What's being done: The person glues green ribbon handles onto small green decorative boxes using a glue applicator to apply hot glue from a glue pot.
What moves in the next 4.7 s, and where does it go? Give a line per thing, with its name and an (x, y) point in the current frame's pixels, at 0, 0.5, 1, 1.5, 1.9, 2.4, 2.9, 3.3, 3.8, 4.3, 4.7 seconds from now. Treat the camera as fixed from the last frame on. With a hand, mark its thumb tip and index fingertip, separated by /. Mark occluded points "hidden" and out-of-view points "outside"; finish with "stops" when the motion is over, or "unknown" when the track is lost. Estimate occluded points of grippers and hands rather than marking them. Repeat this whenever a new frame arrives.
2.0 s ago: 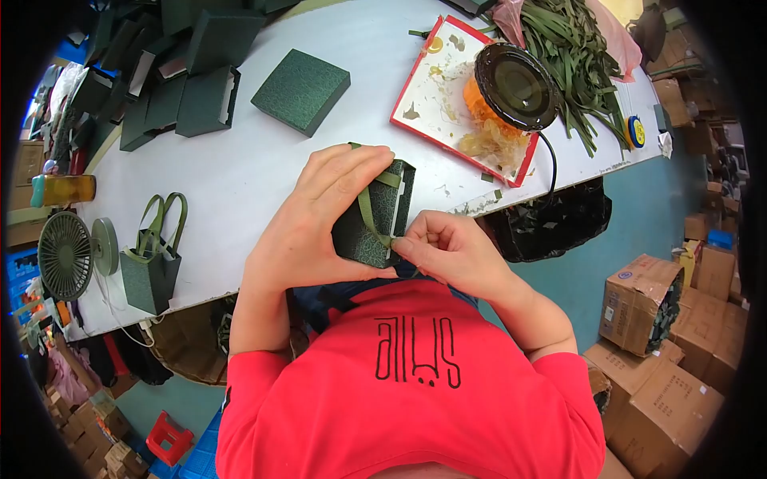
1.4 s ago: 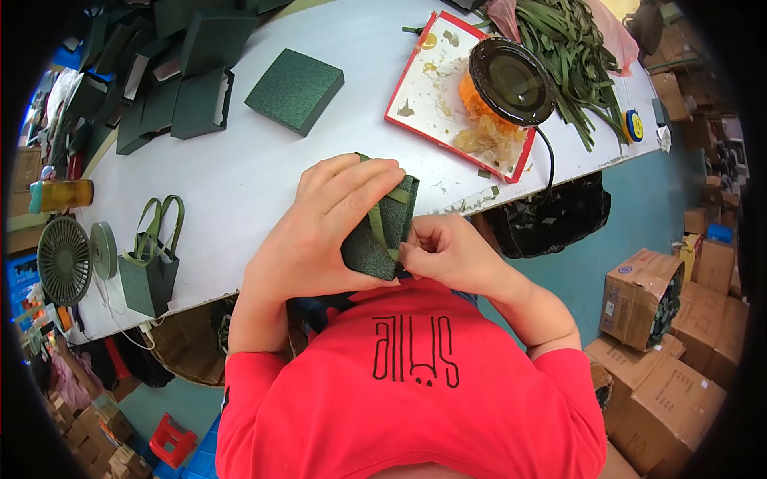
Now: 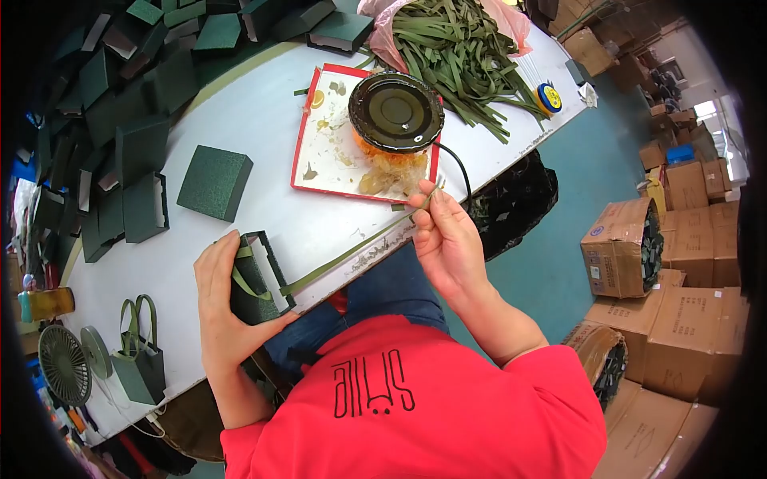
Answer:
small green box with ribbon handle: (259, 279) (290, 276) (301, 275) (295, 284) (304, 295) (305, 300) (307, 298) (300, 296) (307, 294) (302, 290) (270, 288)
green ribbon strip: (356, 250) (380, 237) (392, 241) (375, 308) (383, 313) (385, 318) (360, 307) (352, 285) (356, 287) (356, 278) (338, 270)
left hand: (286, 312)/(237, 236) (317, 315)/(276, 231) (328, 315)/(290, 230) (327, 325)/(281, 225) (329, 335)/(297, 237) (326, 339)/(303, 245) (322, 334)/(307, 251) (324, 334)/(294, 242) (323, 330)/(306, 248) (325, 328)/(296, 242) (298, 323)/(250, 240)
right hand: (442, 192)/(423, 184) (428, 157)/(416, 166) (422, 150)/(413, 164) (356, 259)/(360, 266) (335, 264)/(347, 273) (334, 272)/(352, 285) (332, 272)/(344, 278) (360, 226)/(348, 218) (339, 257)/(348, 252) (362, 224)/(352, 223) (399, 217)/(391, 212)

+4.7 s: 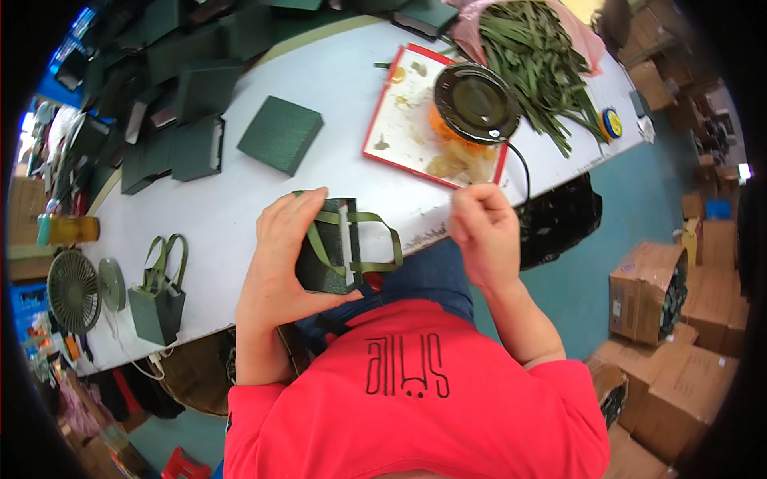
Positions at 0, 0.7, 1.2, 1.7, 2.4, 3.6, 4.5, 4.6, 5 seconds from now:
small green box with ribbon handle: (328, 245) (148, 309) (141, 326) stops
green ribbon strip: (397, 243) (177, 252) (161, 270) (161, 270) (161, 270) (161, 270) hidden hidden hidden
small green textured box: (280, 135) (280, 135) (280, 135) (280, 135) (280, 135) (280, 135) (286, 134) (285, 143) (298, 203)
left hand: (345, 288)/(322, 193) (150, 299)/(110, 300) (261, 256)/(259, 248) (397, 274)/(417, 257) (456, 268)/(476, 252) (465, 245)/(461, 248) (302, 167)/(289, 123) (301, 180)/(288, 136) (310, 225)/(284, 171)
right hand: (470, 202)/(463, 196) (452, 205)/(448, 202) (420, 228)/(415, 217) (409, 263)/(429, 237) (479, 267)/(481, 235) (531, 239)/(527, 234) (572, 116)/(572, 117) (574, 102)/(579, 104) (538, 127)/(535, 116)

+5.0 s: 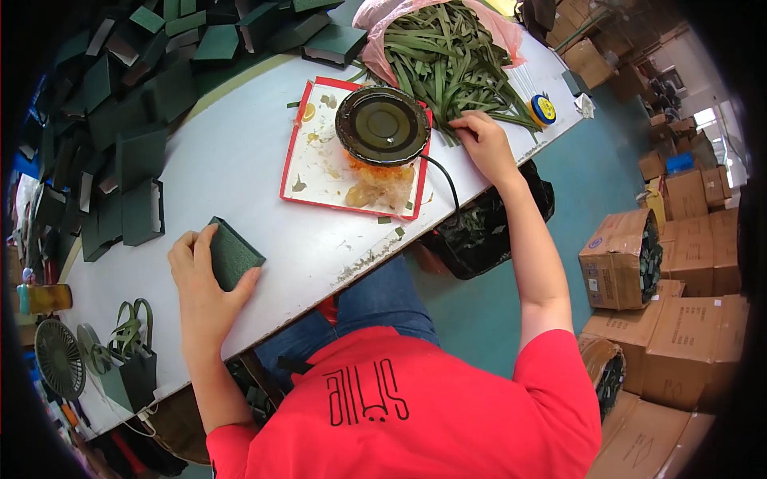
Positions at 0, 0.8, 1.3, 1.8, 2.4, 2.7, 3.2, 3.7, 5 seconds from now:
small green textured box: (232, 255) (245, 259) (266, 264) (268, 263) (267, 263) (268, 262) (275, 268) (291, 281) (294, 276)
green ribbon strip: hidden (461, 162) (462, 207) (429, 183) (413, 174) (412, 171) (381, 226) (321, 314) (348, 281)
left hand: (244, 275)/(211, 229) (266, 287)/(233, 225) (285, 295)/(251, 223) (286, 293)/(252, 225) (285, 294)/(252, 226) (285, 294)/(251, 226) (299, 308)/(259, 227) (309, 320)/(279, 231) (316, 310)/(277, 228)
right hand: (459, 132)/(454, 122) (467, 169)/(463, 164) (467, 216)/(465, 207) (426, 189)/(417, 187) (415, 163)/(402, 180) (411, 159)/(403, 179) (382, 230)/(379, 249) (317, 303)/(334, 322) (355, 277)/(332, 264)

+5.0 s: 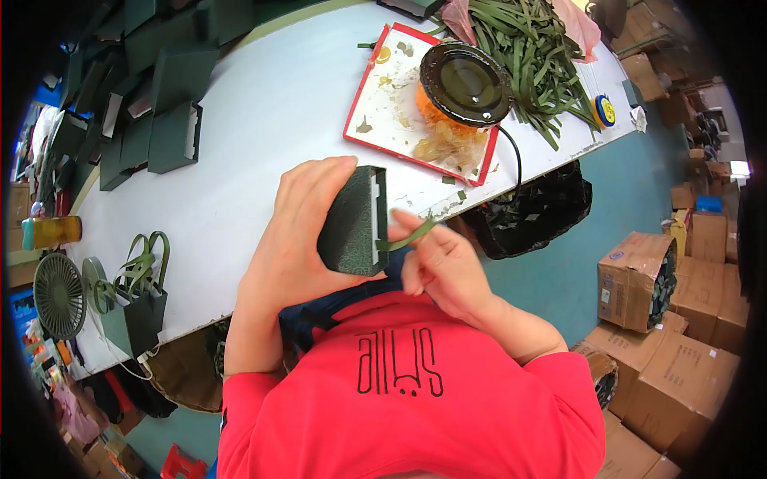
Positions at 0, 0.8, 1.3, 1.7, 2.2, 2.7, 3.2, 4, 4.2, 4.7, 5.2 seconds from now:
small green textured box: (355, 222) (333, 228) (367, 227) (366, 227) (365, 243) (367, 247) (359, 243) (263, 203) (272, 203) (245, 193) (299, 201)
green ribbon strip: (410, 237) (439, 219) (456, 206) (456, 207) (438, 278) (435, 280) (415, 244) (323, 138) (233, 128) (258, 159) (289, 195)
green ribbon strip: hidden hidden hidden hidden hidden hidden hidden hidden hidden (558, 67) (530, 151)
left hand: (371, 264)/(354, 163) (350, 276)/(329, 175) (376, 276)/(375, 177) (375, 275)/(374, 177) (378, 290)/(378, 180) (376, 290)/(383, 189) (370, 286)/(372, 186) (281, 225)/(253, 168) (236, 201)/(231, 187) (264, 231)/(237, 237) (309, 242)/(316, 183)
right hand: (422, 233)/(393, 217) (526, 160)/(511, 157) (498, 129)/(484, 138) (498, 129)/(487, 140) (418, 216)/(418, 231) (396, 221)/(409, 237) (432, 185)/(407, 188) (561, 120)/(547, 119) (547, 89)/(549, 85) (559, 63)/(554, 60) (538, 151)/(528, 152)

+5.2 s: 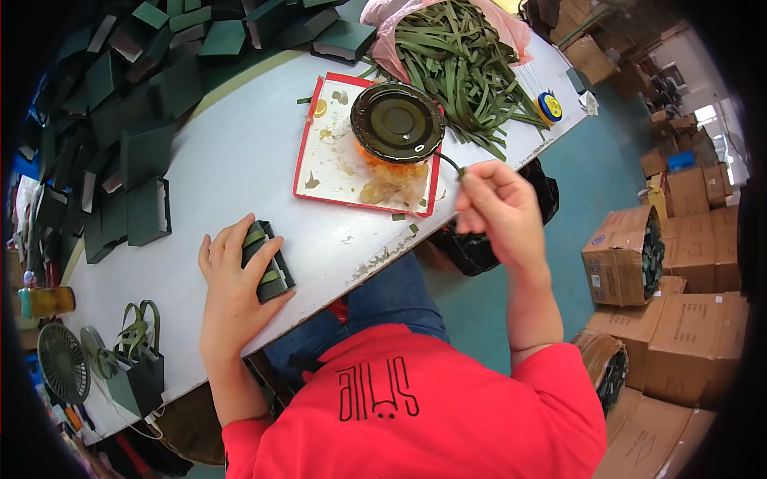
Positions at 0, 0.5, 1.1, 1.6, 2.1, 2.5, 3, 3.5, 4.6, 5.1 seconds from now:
small green textured box: (264, 261) (264, 263) (264, 263) (294, 272) (309, 284) (315, 285) (304, 270) (272, 280) (313, 276) (306, 274)
green ribbon strip: (254, 257) (254, 259) (255, 259) (281, 293) (294, 303) (307, 307) (291, 295) (257, 303) (303, 302) (294, 299)
green ribbon strip: (463, 176) (438, 164) (427, 162) (353, 277) (336, 300) (346, 301) (346, 283) (363, 257) (393, 239) (411, 256)
left hand: (279, 296)/(274, 244) (281, 297)/(273, 243) (281, 298)/(272, 245) (315, 311)/(287, 222) (324, 320)/(308, 233) (323, 307)/(325, 244) (326, 301)/(296, 219) (296, 314)/(256, 234) (326, 314)/(315, 234) (321, 313)/(303, 230)
right hand: (469, 174)/(462, 177) (441, 161)/(436, 167) (430, 156)/(431, 167) (359, 284)/(366, 283) (331, 301)/(349, 304) (339, 307)/(354, 312) (347, 308)/(335, 321) (434, 210)/(416, 201) (426, 159)/(416, 173) (432, 173)/(427, 187)

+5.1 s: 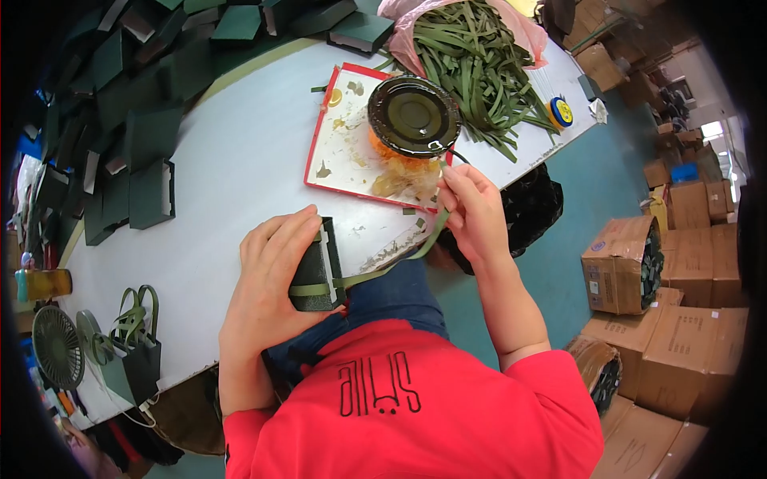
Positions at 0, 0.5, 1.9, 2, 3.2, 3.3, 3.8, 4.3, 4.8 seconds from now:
small green textured box: (315, 265) (322, 280) (314, 283) (328, 294) (91, 374) (106, 374) (102, 380) stops
green ribbon strip: (302, 290) (306, 304) (299, 305) (314, 314) (91, 381) (92, 372) hidden hidden hidden
green ribbon strip: (422, 251) (395, 303) (370, 276) (369, 292) (84, 321) (92, 323) hidden hidden hidden
small dark green box: (151, 194) (151, 194) (151, 194) (151, 194) (151, 194) (151, 194) (151, 194) (189, 211) (240, 250)
left hand: (328, 305)/(316, 219) (336, 309)/(331, 233) (332, 321)/(322, 234) (343, 330)/(343, 245) (113, 369)/(62, 358) (114, 366)/(69, 354) (152, 218)/(130, 194) (216, 230)/(184, 178) (257, 290)/(237, 217)
right hand: (448, 169)/(442, 183) (357, 255)/(361, 263) (413, 219)/(413, 207) (360, 264)/(365, 257) (522, 183)/(499, 167) (503, 177)/(485, 155) (519, 176)/(510, 198) (508, 161)/(509, 154) (479, 137)/(486, 133)

